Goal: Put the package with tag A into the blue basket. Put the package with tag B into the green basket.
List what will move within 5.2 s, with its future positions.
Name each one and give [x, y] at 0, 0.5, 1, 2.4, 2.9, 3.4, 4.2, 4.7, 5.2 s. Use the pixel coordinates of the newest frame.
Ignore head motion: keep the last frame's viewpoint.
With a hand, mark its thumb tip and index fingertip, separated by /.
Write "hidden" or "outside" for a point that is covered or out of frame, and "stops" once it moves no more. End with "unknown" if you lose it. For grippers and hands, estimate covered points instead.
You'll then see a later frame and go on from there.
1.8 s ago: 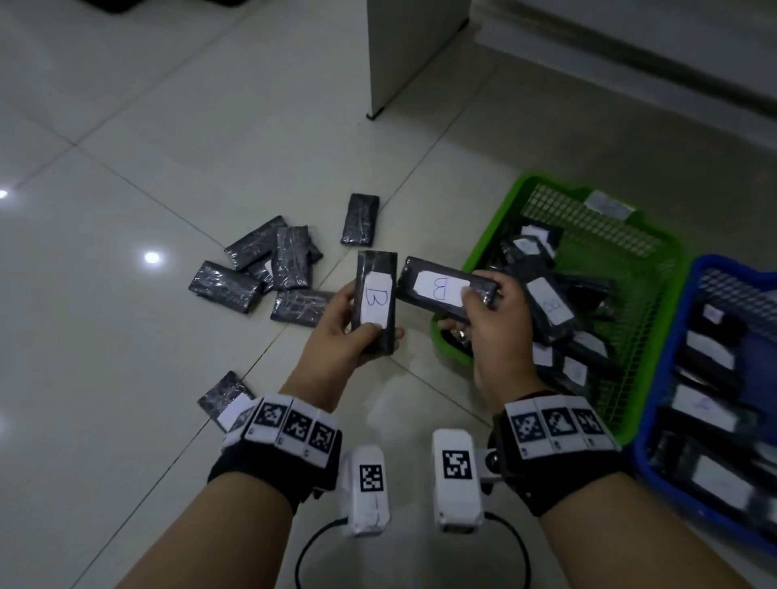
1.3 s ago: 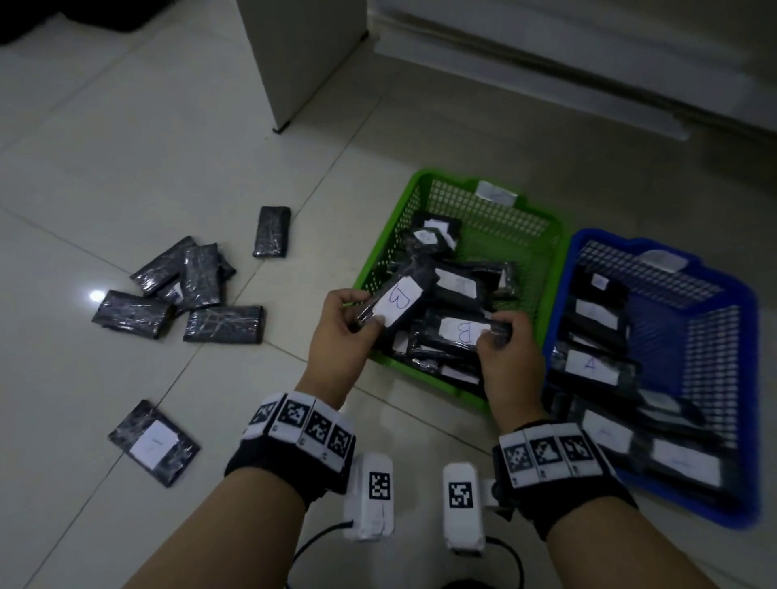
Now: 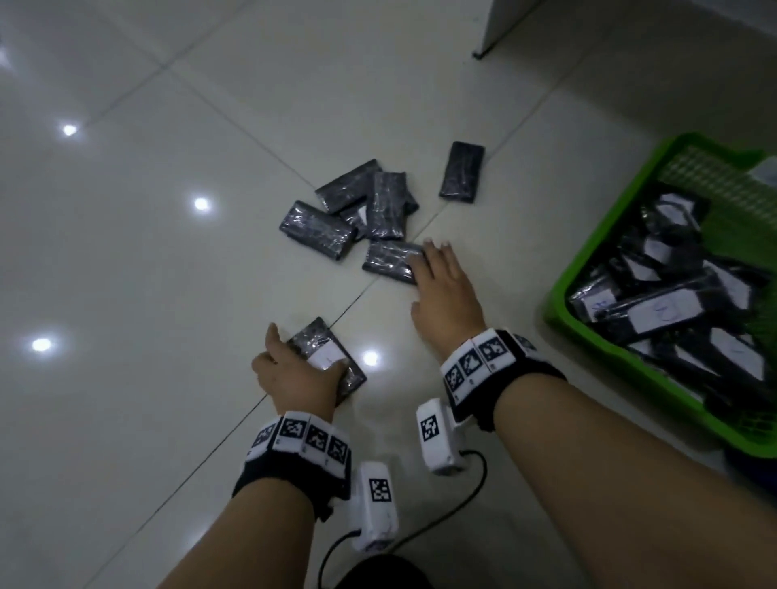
black package with A tag: [325, 358] [378, 315] [528, 270] outside stops
black package with B tag: [396, 261] [447, 276] [665, 281] [733, 280] [733, 280] [733, 280] [733, 280] hidden hidden
black package with B tag: [461, 171] [461, 171] [461, 171] [461, 171] [461, 171] [462, 169] [571, 171] [717, 253] [741, 250]
black package with B tag: [386, 204] [386, 204] [386, 204] [386, 204] [386, 204] [391, 207] [485, 179] [655, 209] [677, 241]
left hand: [347, 366]/[278, 327] [365, 315]/[368, 307] [543, 287]/[541, 245] outside [449, 220]/[462, 204] [410, 247]/[379, 192] [473, 185]/[472, 186] [633, 207]/[622, 185] [632, 237]/[629, 216]
right hand: [422, 301]/[411, 256] [465, 302]/[458, 285] [693, 307]/[698, 275] outside [598, 239]/[592, 208] [455, 215]/[438, 187] [601, 179]/[610, 150] [766, 246]/[765, 235] [748, 268]/[757, 245]

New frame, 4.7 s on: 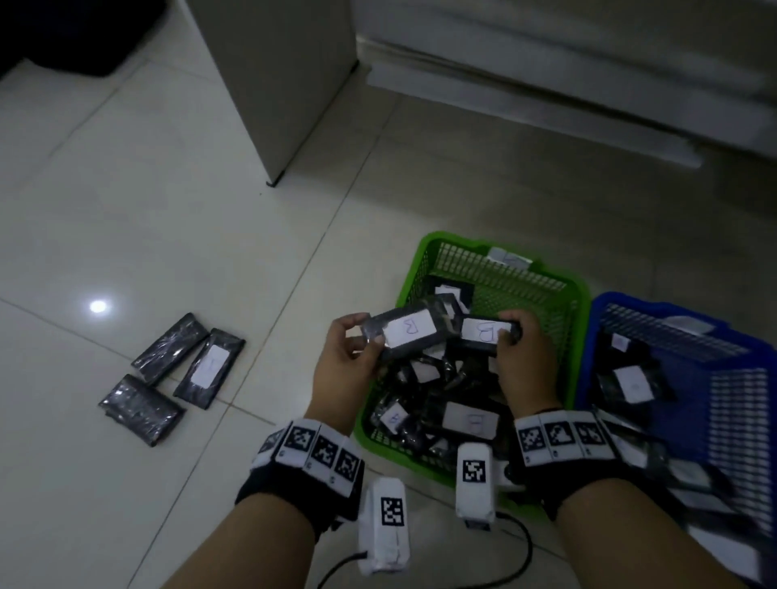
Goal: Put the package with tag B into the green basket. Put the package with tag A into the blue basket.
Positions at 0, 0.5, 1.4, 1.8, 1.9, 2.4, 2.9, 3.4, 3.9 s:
black package with B tag: [409, 328] [441, 343] stops
black package with A tag: [142, 408] [142, 408] [151, 395] [175, 403] [190, 400] [294, 349] [375, 348] [538, 346] [627, 377]
black package with B tag: [210, 367] [210, 367] [204, 370] [228, 391] [241, 361] [344, 321] [456, 321] [463, 324] [463, 324]
left hand: [384, 341]/[373, 321] [399, 356]/[396, 334] [172, 409]/[108, 410] [176, 423]/[153, 414] [189, 418]/[160, 401] [280, 361]/[299, 353] [383, 371]/[386, 349] [555, 369]/[556, 344] [618, 394]/[627, 375]
right hand: [504, 329]/[503, 318] [490, 358]/[496, 332] [234, 386]/[203, 353] [243, 388]/[247, 368] [247, 372]/[255, 357] [357, 332]/[349, 322] [465, 333]/[473, 313] [603, 374]/[587, 366] [656, 437]/[645, 416]

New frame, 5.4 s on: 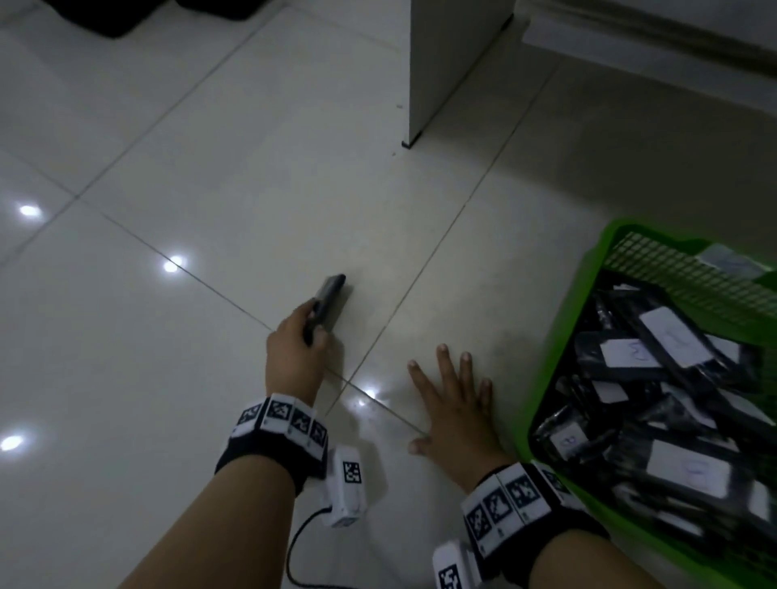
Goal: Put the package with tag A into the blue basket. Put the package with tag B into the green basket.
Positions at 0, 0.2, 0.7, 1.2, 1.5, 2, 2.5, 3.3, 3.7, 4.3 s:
black package with B tag: [675, 336] [675, 336] [675, 336] [678, 341] [644, 336] [642, 333] [652, 342] [662, 345] [653, 377] [658, 381]
black package with B tag: [324, 305] [377, 330] [562, 365] outside [773, 325] [726, 329] [717, 302] [726, 326] [725, 358] [709, 366]
left hand: [320, 333]/[318, 309] [351, 344]/[361, 334] [523, 353]/[525, 336] [706, 374]/[723, 355] [645, 341]/[645, 310] [632, 346]/[627, 320] [630, 332]/[636, 299] [677, 334]/[632, 309] [669, 373]/[626, 342] [671, 391]/[648, 362]
right hand: [407, 443]/[414, 359] [415, 407]/[426, 351] [590, 339]/[589, 329] outside outside [761, 338]/[763, 326] [763, 323]/[754, 297] [761, 356]/[725, 343] [752, 413]/[717, 389] [744, 403]/[713, 381]

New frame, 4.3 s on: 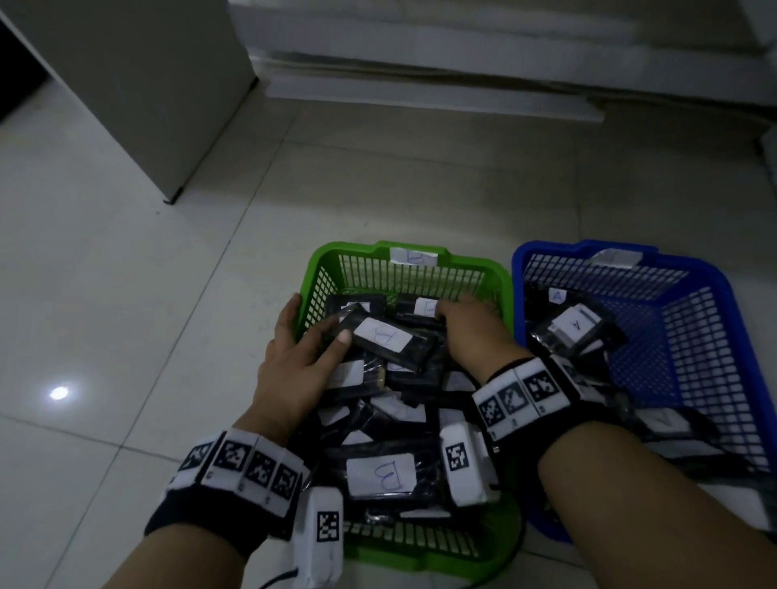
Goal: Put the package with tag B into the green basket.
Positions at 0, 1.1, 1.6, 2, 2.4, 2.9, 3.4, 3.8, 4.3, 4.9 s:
black package with B tag: [382, 335] [382, 333] [387, 318] [403, 347] [397, 360] [404, 357] [405, 309] [419, 299] [366, 303] [357, 312]
black package with B tag: [425, 308] [418, 311] hidden hidden hidden hidden hidden hidden hidden [393, 300]
small shiny package with B tag: hidden hidden [345, 323] [346, 345] [347, 358] [349, 349] stops
left hand: [348, 338]/[349, 321] [343, 337]/[343, 315] [332, 332]/[327, 328] [332, 343]/[328, 333] [328, 347]/[312, 337] [342, 347]/[333, 338] [342, 345]/[325, 343] stops
right hand: [459, 329]/[443, 320] [437, 312]/[434, 294] [386, 305]/[379, 296] [400, 338]/[376, 338] [357, 341]/[362, 349] [367, 351]/[365, 333] [409, 344]/[398, 304] [424, 327]/[413, 289] [372, 326]/[351, 279] [376, 323]/[376, 299]

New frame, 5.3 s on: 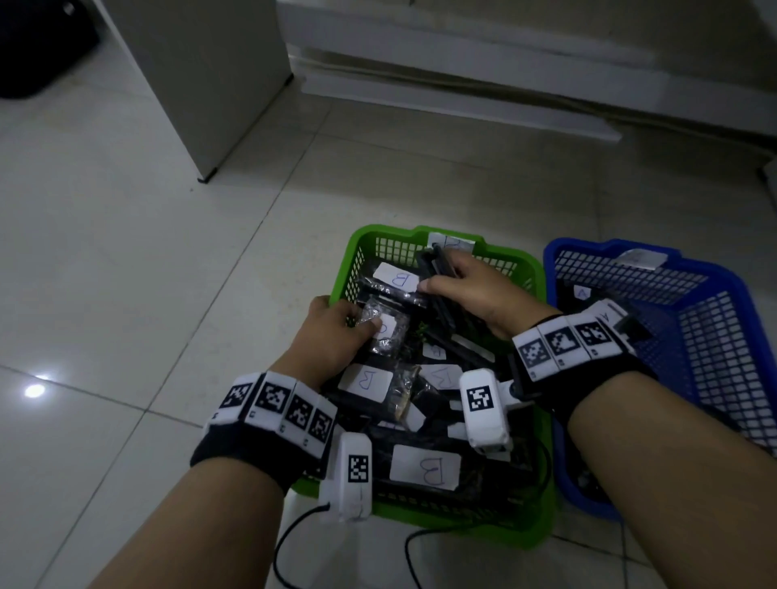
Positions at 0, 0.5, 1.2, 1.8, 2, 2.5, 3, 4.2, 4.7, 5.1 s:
black package with B tag: [437, 273] [460, 288] [466, 281] [485, 284] stops
small shiny package with B tag: [384, 325] [392, 313] [405, 271] stops
shiny package with B tag: [368, 383] [368, 383] [368, 383] [368, 383] [368, 383] [385, 402] [383, 402] [375, 390] stops
left hand: [379, 317]/[362, 316] [388, 300]/[372, 287] [384, 250]/[387, 238] [401, 334]/[412, 329] [398, 352]/[408, 352] [411, 370]/[419, 363] [414, 366]/[419, 372] [410, 348]/[405, 339] [412, 347]/[403, 342] [418, 357]/[415, 350]
right hand: [421, 282]/[420, 263] [461, 320]/[458, 271] [475, 305]/[470, 303] [459, 350]/[451, 335] [464, 361]/[456, 338] [483, 342]/[467, 340] [452, 359]/[450, 341] [478, 348]/[471, 333] [491, 342]/[484, 326] [476, 360]/[447, 339]

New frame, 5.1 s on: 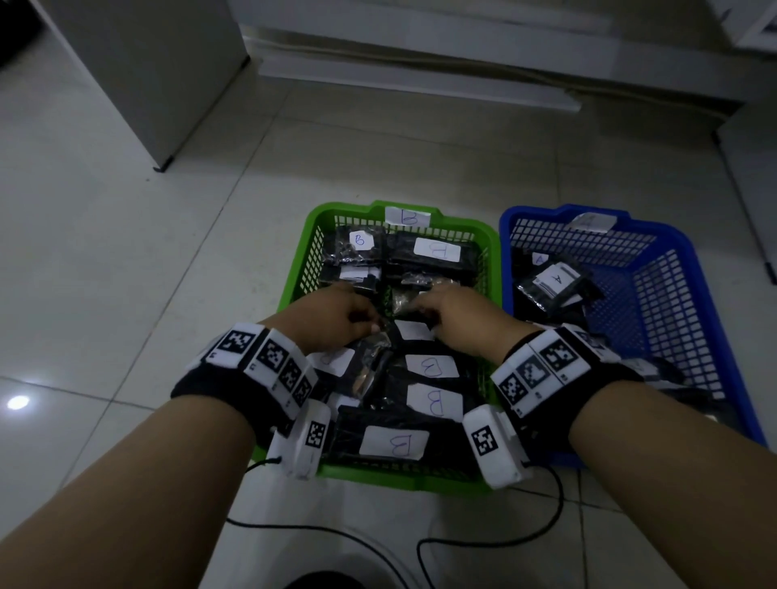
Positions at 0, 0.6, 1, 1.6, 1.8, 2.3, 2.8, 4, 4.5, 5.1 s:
shiny package with B tag: [340, 362] [348, 361] [332, 320] [358, 304] [358, 303] [353, 300] [353, 300] [353, 300] [353, 300] hidden
black package with B tag: [431, 366] [431, 366] [428, 364] [428, 324] [426, 322] [423, 323] [423, 316] [423, 321] [435, 327] hidden
left hand: [377, 329]/[376, 323] [368, 399]/[371, 345] [341, 313]/[345, 307] [344, 324]/[360, 296] [351, 326]/[358, 297] [353, 354]/[364, 323] [347, 363]/[364, 357] [362, 341]/[369, 346] [371, 368]/[353, 344] [360, 327]/[363, 258]
right hand: [436, 329]/[408, 311] [455, 327]/[433, 303] [424, 357]/[418, 339] [436, 321]/[430, 301] [431, 327]/[423, 298] [421, 339]/[421, 316] [437, 319]/[438, 305] [431, 350]/[418, 300] [431, 428]/[419, 378] [427, 348]/[422, 294]

